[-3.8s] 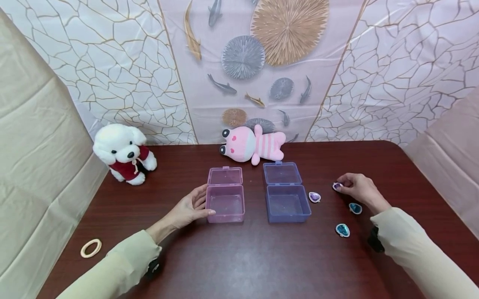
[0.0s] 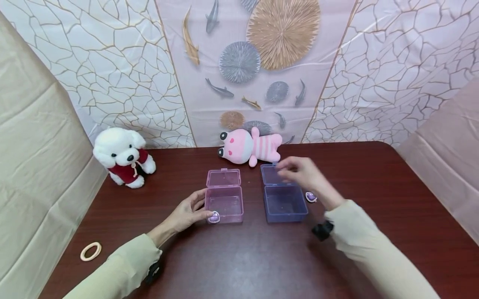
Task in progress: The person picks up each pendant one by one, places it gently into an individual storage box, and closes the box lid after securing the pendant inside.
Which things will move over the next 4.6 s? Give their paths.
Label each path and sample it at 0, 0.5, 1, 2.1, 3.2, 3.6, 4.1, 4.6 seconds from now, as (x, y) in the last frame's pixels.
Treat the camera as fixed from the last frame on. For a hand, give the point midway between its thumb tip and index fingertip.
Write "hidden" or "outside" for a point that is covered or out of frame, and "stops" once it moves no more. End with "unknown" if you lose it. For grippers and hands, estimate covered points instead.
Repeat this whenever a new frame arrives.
purple gem pendant: (311, 196) (311, 196) (311, 197) (261, 173) (216, 195) (213, 198) (212, 201) (212, 203)
right hand: (281, 173) (314, 188) (314, 195) (269, 173) (222, 193) (219, 196) (220, 199) (220, 200)

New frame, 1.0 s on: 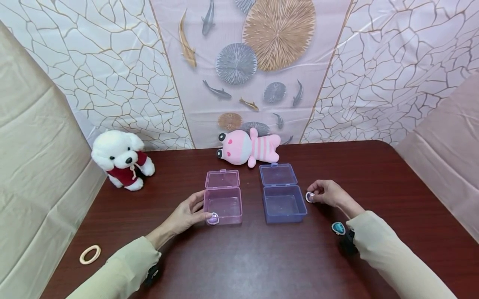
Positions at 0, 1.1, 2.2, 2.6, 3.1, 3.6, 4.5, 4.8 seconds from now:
purple gem pendant: (310, 197) (259, 174) (214, 196) (211, 199) (211, 202) (210, 204) (214, 204) (215, 204)
right hand: (313, 195) (267, 174) (220, 194) (218, 197) (218, 200) (219, 202) (223, 201) (229, 193)

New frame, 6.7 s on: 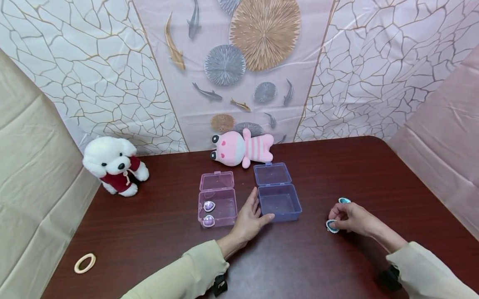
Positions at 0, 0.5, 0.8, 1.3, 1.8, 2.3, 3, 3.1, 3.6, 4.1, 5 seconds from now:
teal gem pendant: (332, 225) (296, 191) (275, 191) (268, 203) (267, 211) (269, 214) stops
right hand: (333, 221) (301, 188) (280, 188) (272, 199) (273, 208) (275, 210) (276, 204) (280, 198) (330, 184) (348, 198) (343, 198)

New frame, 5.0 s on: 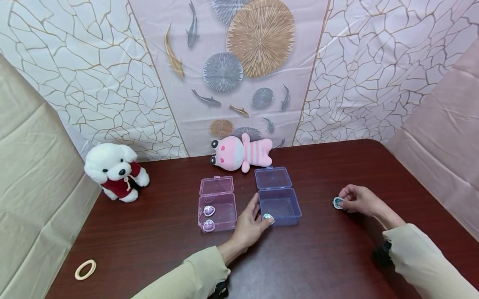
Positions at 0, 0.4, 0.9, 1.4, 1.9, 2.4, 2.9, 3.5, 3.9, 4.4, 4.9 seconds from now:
teal gem pendant: (338, 203) (314, 189) (277, 196) (268, 200) (265, 204) stops
right hand: (342, 201) (318, 188) (284, 193) (274, 198) (272, 200) (272, 203) (273, 203) (289, 184) (295, 176) (295, 176) (299, 191)

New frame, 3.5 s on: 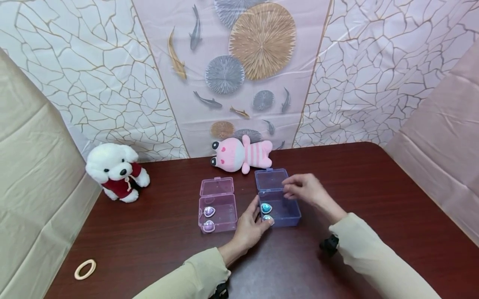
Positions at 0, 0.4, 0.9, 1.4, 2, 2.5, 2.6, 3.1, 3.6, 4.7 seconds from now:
left hand: (270, 206) (270, 206) (270, 206) (269, 205) (268, 197) (267, 193) (265, 191) (207, 202) (211, 210) (210, 210)
right hand: (289, 186) (295, 178) (294, 177) (299, 192) (299, 191) (301, 186) (302, 182) (253, 170) (241, 177) (235, 188)

